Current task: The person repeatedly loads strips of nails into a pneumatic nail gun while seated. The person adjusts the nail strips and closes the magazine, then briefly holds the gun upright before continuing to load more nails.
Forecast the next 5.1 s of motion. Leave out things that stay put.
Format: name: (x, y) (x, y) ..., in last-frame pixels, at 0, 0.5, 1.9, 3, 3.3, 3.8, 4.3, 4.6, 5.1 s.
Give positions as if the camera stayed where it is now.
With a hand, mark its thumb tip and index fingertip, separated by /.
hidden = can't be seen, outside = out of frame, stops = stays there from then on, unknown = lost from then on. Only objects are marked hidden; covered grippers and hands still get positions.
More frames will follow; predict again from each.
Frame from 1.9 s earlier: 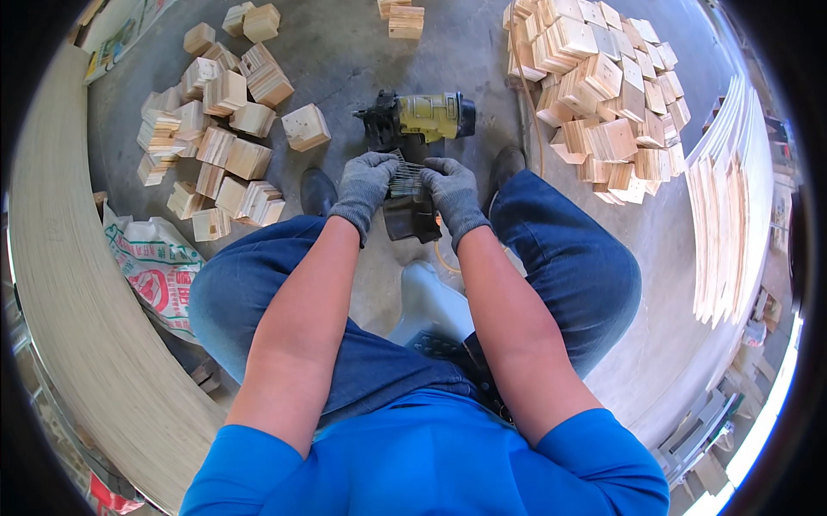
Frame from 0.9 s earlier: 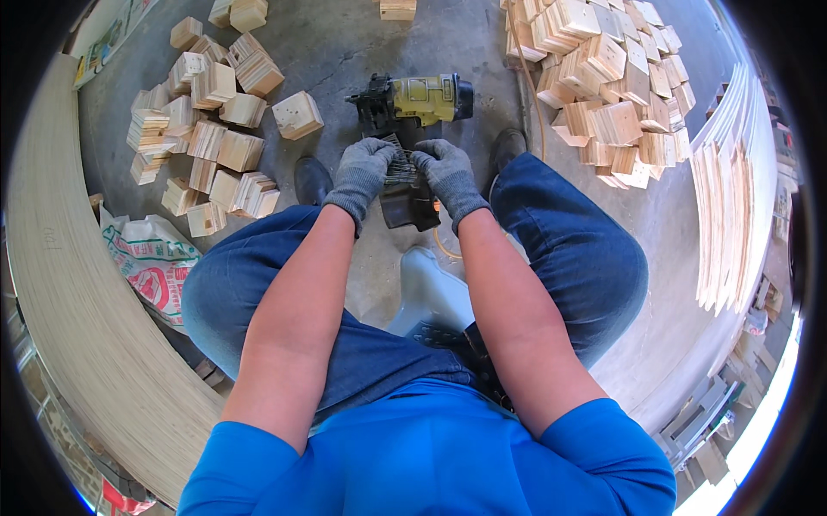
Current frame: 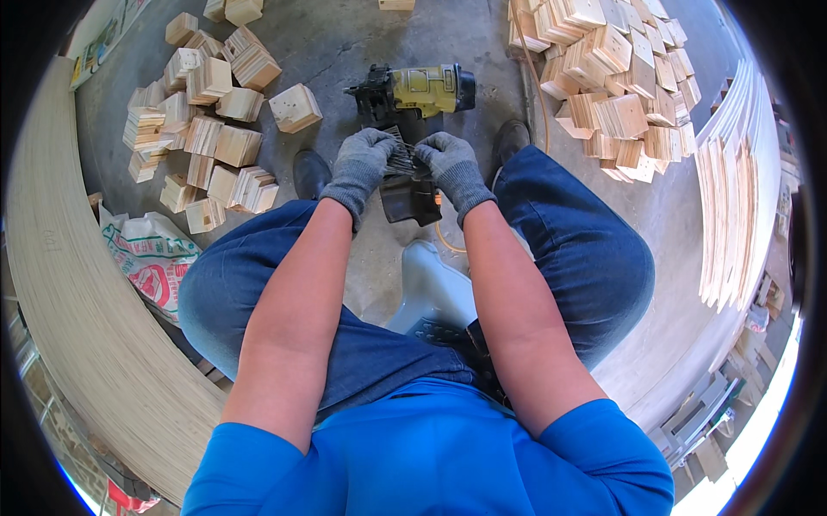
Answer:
coiled strip of nails: (401, 156) (399, 153) (383, 138) (385, 143) (385, 142) (388, 141) (388, 142) (390, 144) (389, 149)
left hand: (389, 142)/(390, 143) (388, 130)/(389, 129) (375, 113)/(368, 113) (379, 119)/(369, 104) (376, 117)/(364, 102) (376, 115)/(368, 105) (378, 116)/(369, 103) (382, 118)/(370, 101) (380, 123)/(369, 101)
right hand: (418, 149)/(417, 149) (414, 144)/(416, 138) (389, 120)/(392, 105) (387, 116)/(392, 108) (387, 117)/(390, 107) (394, 123)/(402, 118) (394, 121)/(402, 120) (393, 122)/(402, 120) (392, 116)/(393, 104)

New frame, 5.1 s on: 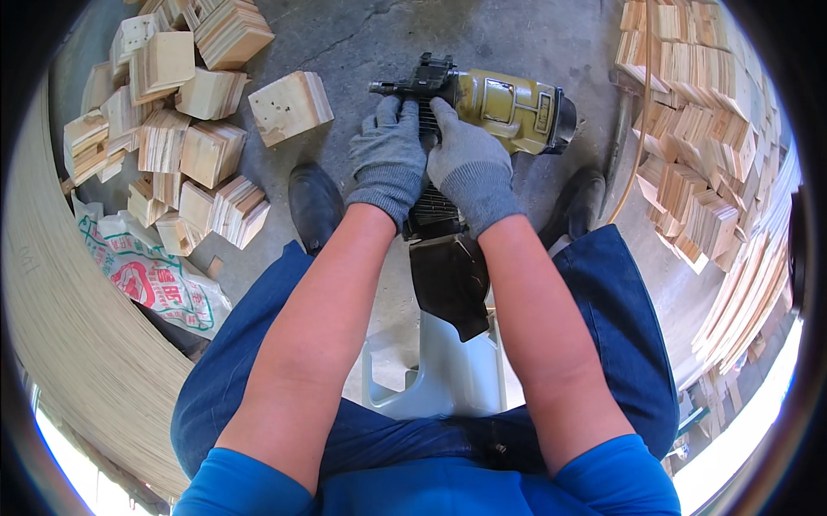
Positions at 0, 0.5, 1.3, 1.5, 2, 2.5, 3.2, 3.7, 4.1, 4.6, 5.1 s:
coiled strip of nails: (429, 187) (433, 192) (431, 196) (433, 196) (433, 193) (432, 182) (425, 129) (429, 118) stops
left hand: (419, 139)/(406, 100) (421, 147)/(403, 100) (424, 146)/(415, 101) (425, 152)/(416, 102) (418, 149)/(415, 105) (416, 149)/(411, 105) (412, 131)/(410, 105) (417, 140)/(409, 107) (417, 143)/(409, 112) (416, 145)/(416, 121) (416, 148)/(418, 122)
right hand: (442, 142)/(444, 115) (435, 136)/(440, 113) (435, 137)/(437, 106) (436, 137)/(437, 103) (445, 143)/(436, 105) (511, 251)/(495, 216) (466, 231)/(488, 205) (422, 173)/(460, 147) (426, 163)/(458, 147) stops

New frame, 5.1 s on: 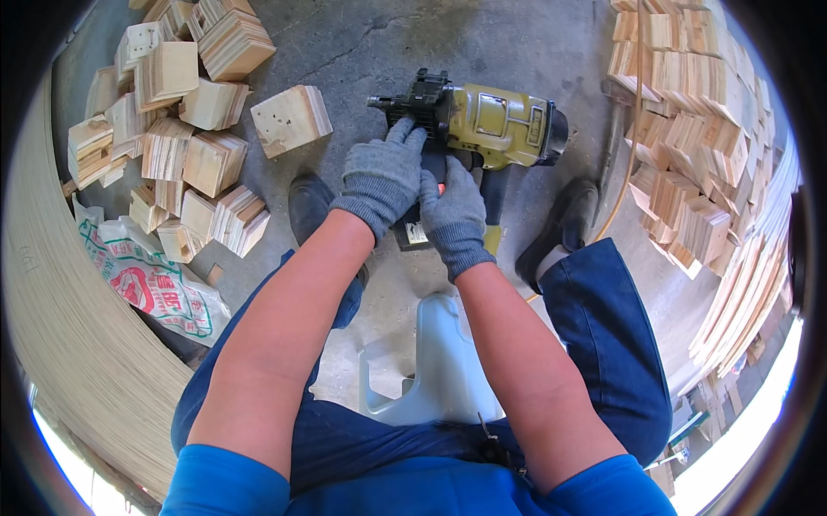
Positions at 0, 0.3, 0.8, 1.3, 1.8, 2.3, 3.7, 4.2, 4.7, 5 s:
left hand: (413, 160)/(415, 135) (414, 160)/(416, 132) (417, 164)/(415, 130) (410, 143)/(405, 124) (413, 90)/(423, 48) (391, 166)/(416, 133) (338, 183)/(344, 151) (462, 473)/(478, 444) (498, 507)/(511, 482) (497, 504)/(513, 473)
right hand: (426, 177)/(454, 159) (427, 176)/(454, 159) (426, 176)/(453, 161) (424, 175)/(451, 160) (421, 175)/(450, 160) (420, 176)/(449, 160) (434, 179)/(462, 165) (488, 218)/(512, 202) (479, 177)/(490, 167) (480, 172)/(493, 157)

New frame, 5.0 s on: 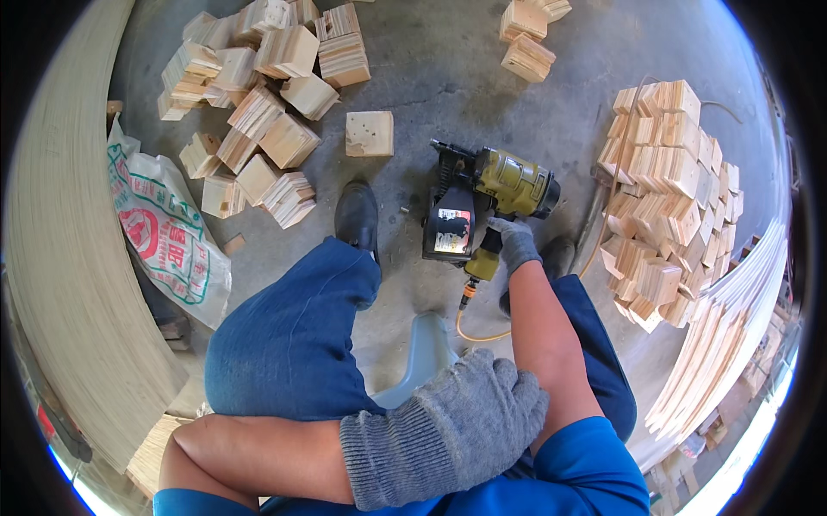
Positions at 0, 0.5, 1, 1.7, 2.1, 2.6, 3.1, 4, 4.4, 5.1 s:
yellow and black pneumatic nail gun: (498, 184) (499, 184) (498, 184) (498, 184) (498, 186) (485, 173) (432, 192) (443, 210) (406, 200) (344, 142)
air hose with orange coupler: (468, 292) (468, 292) (468, 292) (468, 292) (468, 292) (468, 316) (412, 346) (412, 362) (348, 398) (273, 360)
left hand: (505, 433)/(517, 400) (514, 437)/(530, 406) (517, 437)/(531, 405) (509, 435)/(519, 405) (504, 432)/(525, 405) (505, 412)/(519, 392) (489, 377)/(522, 379) (554, 405)/(564, 379) (566, 388)/(571, 358) (569, 401)/(580, 377)
right hand: (488, 219)/(499, 211) (487, 218)/(497, 212) (485, 217)/(497, 208) (486, 218)/(498, 210) (488, 218)/(496, 212) (487, 213)/(505, 202) (451, 229)/(462, 205) (467, 232)/(470, 220) (452, 230)/(456, 211) (400, 172)/(407, 162)

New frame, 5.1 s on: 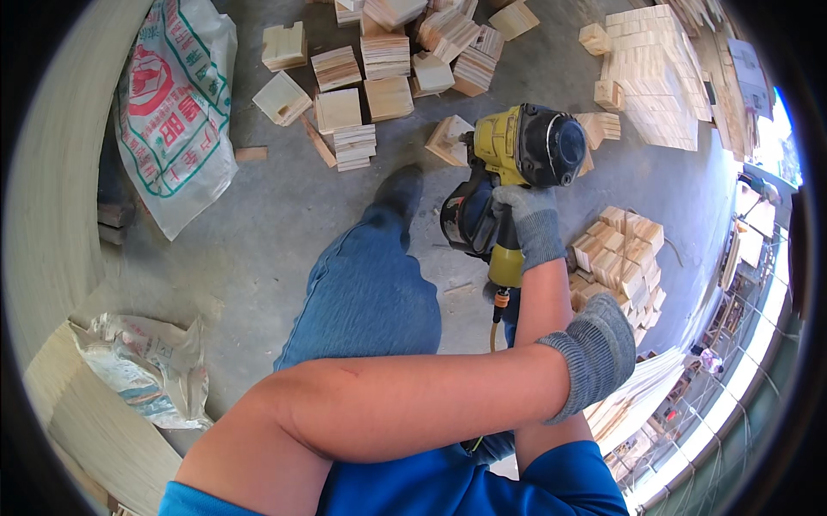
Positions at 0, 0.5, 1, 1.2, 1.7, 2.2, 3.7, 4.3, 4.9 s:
yellow and black pneumatic nail gun: (504, 156) (505, 154) (511, 161) (519, 167) (503, 165) (500, 160) (493, 157) (491, 148) (495, 155)
air hose with orange coupler: (500, 301) (490, 295) (505, 301) (514, 311) (515, 305) (506, 305) (517, 306) stops
right hand: (496, 192)/(500, 187) (498, 188)/(501, 186) (499, 198)/(502, 197) (510, 207)/(514, 205) (494, 203)/(497, 204) (493, 196)/(495, 196) stops

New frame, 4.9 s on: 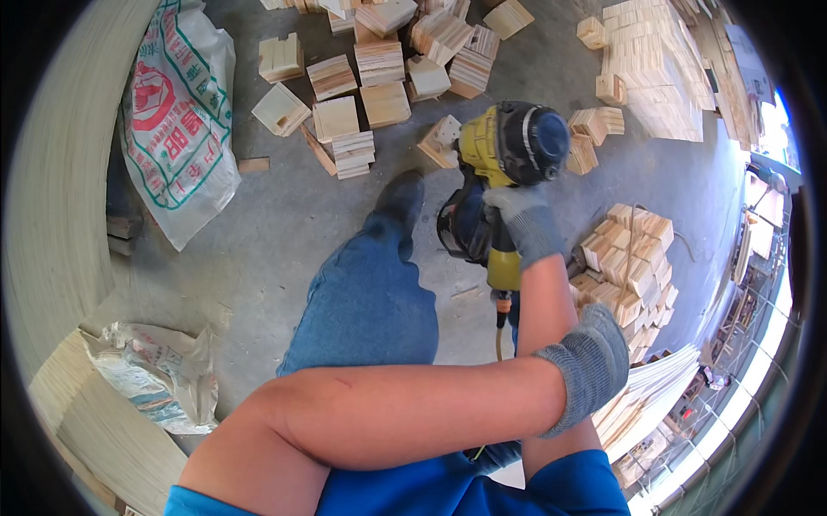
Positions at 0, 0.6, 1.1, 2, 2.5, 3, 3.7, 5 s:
yellow and black pneumatic nail gun: (491, 155) (504, 153) (497, 230) (578, 289) (571, 335) (594, 394) (623, 465) (595, 443)
air hose with orange coupler: (503, 306) (510, 309) (496, 354) (495, 376) (481, 417) (465, 458) (497, 471) (508, 440)
left hand: (587, 368)/(588, 359) (580, 363)/(576, 355) (585, 367)/(583, 357) (580, 279)/(582, 254) (529, 277)/(534, 279) (551, 326)/(560, 321) (538, 435)/(525, 424) (500, 453)/(503, 435)
right hand: (486, 198)/(490, 198) (503, 198)/(507, 197) (490, 263)/(494, 256) (543, 315)/(568, 296) (527, 385)/(561, 361) (544, 431)/(579, 412) (591, 477)/(611, 456) (580, 449)/(591, 434)

